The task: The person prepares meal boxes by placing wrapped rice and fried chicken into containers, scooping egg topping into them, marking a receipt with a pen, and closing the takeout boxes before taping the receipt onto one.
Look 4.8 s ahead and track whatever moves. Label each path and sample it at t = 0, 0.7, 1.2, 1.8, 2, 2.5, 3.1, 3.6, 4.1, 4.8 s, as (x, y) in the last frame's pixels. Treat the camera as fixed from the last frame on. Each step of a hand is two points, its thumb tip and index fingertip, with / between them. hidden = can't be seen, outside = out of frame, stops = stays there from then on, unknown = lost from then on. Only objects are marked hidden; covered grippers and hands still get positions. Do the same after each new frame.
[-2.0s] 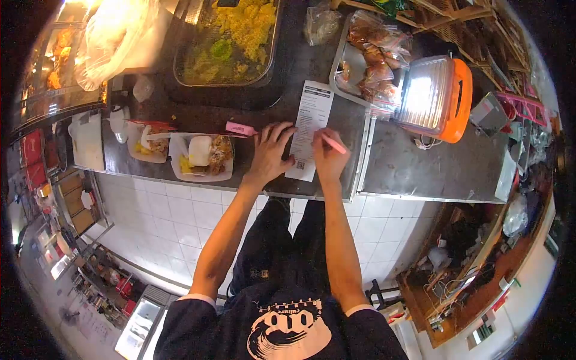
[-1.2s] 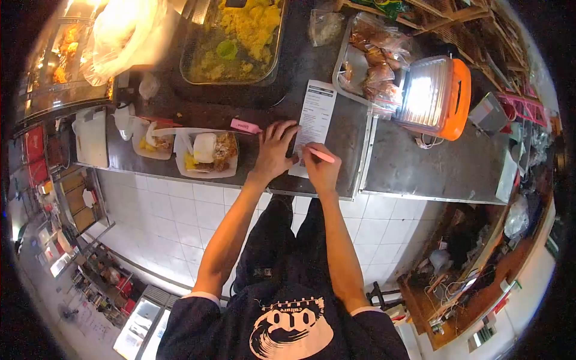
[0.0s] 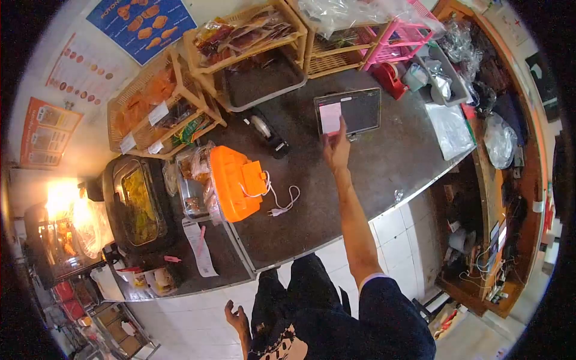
pink pen: (201, 241) (201, 241) (201, 241) (208, 235) (213, 239) stops
red takeout meal box: (162, 281) (162, 281) (162, 281) (162, 281) (162, 281) (173, 287) (168, 289) (175, 290) (175, 290) (169, 291)
left hand: (240, 308)/(230, 301) (242, 311)/(231, 306) (200, 301)/(190, 291) (159, 304)/(158, 300) (156, 296)/(157, 292) (165, 297)/(170, 297) (153, 291)/(151, 288) (164, 293)/(161, 290) (165, 292)/(168, 288) (163, 284)/(159, 277)
right hand: (324, 134)/(345, 116) (329, 163)/(340, 147) (191, 298)/(189, 288) (205, 246)/(211, 244) (196, 264)/(201, 260) (185, 292)/(183, 287) (188, 289)/(179, 281) (191, 293)/(187, 284) (181, 290)/(186, 284) (174, 288)/(171, 276)

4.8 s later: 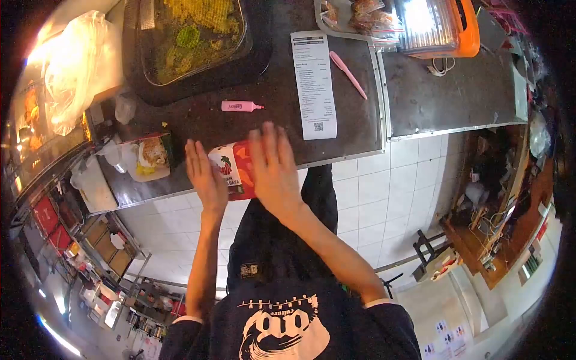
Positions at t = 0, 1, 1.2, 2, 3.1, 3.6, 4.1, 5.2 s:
red takeout meal box: (235, 170) (244, 164) (248, 162) (249, 156) (251, 156) (254, 154) (254, 136) (251, 139)
left hand: (215, 159)/(205, 145) (233, 189)/(231, 171) (229, 193)/(226, 176) (249, 186)/(252, 175) (251, 184)/(245, 165) (253, 182)/(252, 168) (265, 168)/(259, 152) (132, 180)/(126, 178)
right hand: (253, 162)/(257, 132) (269, 186)/(259, 177) (280, 181)/(274, 173) (288, 179)/(273, 170) outside (457, 26)/(454, 27) (393, 148)/(389, 144) (172, 171)/(184, 171)

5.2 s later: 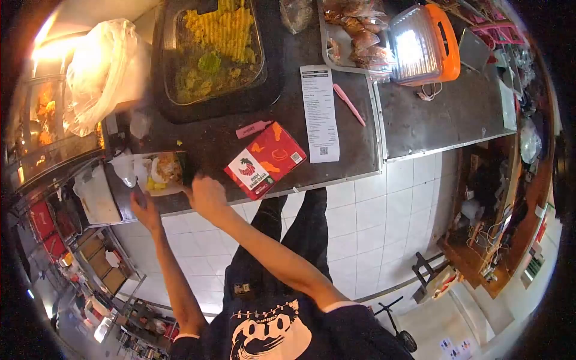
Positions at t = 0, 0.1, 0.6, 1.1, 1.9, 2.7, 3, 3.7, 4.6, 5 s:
red takeout meal box: (162, 173) (161, 173) (195, 188) (251, 172) (257, 176) (258, 175) (256, 175) (256, 175) (265, 173) (269, 169)
left hand: (144, 192)/(136, 191) (142, 187)/(135, 183) (174, 213)/(178, 213) (226, 205)/(217, 196) (217, 196)/(207, 190) (223, 195)/(213, 186) (220, 198)/(213, 188) (205, 186)/(208, 178) (230, 186)/(228, 177) (264, 185)/(238, 157)
right hand: (188, 185)/(199, 187) (183, 183)/(189, 182) (238, 190)/(238, 181) (299, 168)/(296, 158) (307, 173)/(303, 156) (309, 178)/(305, 155) (311, 175)/(302, 156) (295, 163)/(300, 159) (300, 165)/(309, 144) (282, 172)/(273, 144)

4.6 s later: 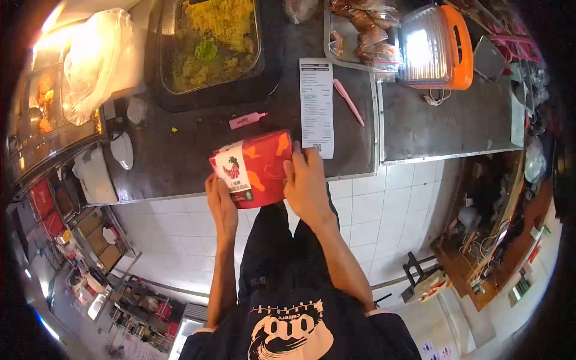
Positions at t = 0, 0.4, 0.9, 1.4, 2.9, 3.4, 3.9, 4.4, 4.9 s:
red takeout meal box: (253, 169) (256, 167) (257, 172) (255, 167) (267, 163) (262, 166) (261, 166) (245, 162) (444, 168)
left hand: (219, 178)/(218, 168) (251, 181)/(226, 152) (241, 201)/(234, 153) (237, 196)/(235, 177) (254, 194)/(256, 159) (251, 198)/(252, 165) (248, 197)/(250, 169) (218, 169)/(228, 158) (431, 165)/(417, 139)
right hand: (288, 164)/(299, 143) (269, 170)/(261, 141) (288, 196)/(263, 169) (297, 195)/(277, 177) (460, 59)/(458, 65) (281, 204)/(280, 206) (272, 191)/(277, 189) (261, 178)/(282, 156) (461, 187)/(456, 181)

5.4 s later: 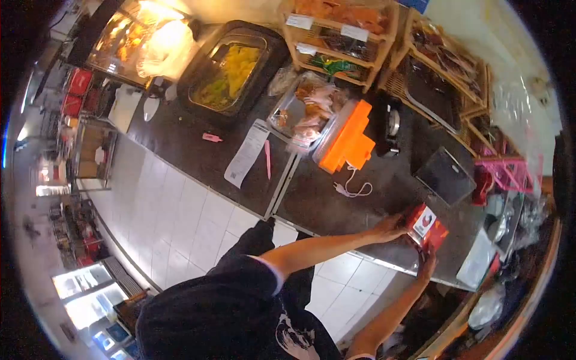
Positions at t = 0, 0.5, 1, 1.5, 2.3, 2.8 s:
white paper receipt: (247, 154) (245, 154) (358, 250) (408, 240) (396, 248) (395, 247)
red takeout meal box: (426, 228) (424, 227) (435, 257) (445, 277) (425, 231) (423, 229)
left hand: (410, 231)/(410, 213) (242, 168)/(229, 158) (357, 258)/(361, 241) (403, 252)/(402, 243) (384, 265)/(380, 263) (380, 266)/(378, 261)
right hand: (433, 246)/(431, 240) (411, 237)/(435, 207) (422, 268)/(451, 255) (434, 287)/(459, 269) (417, 249)/(439, 215) (416, 246)/(434, 214)

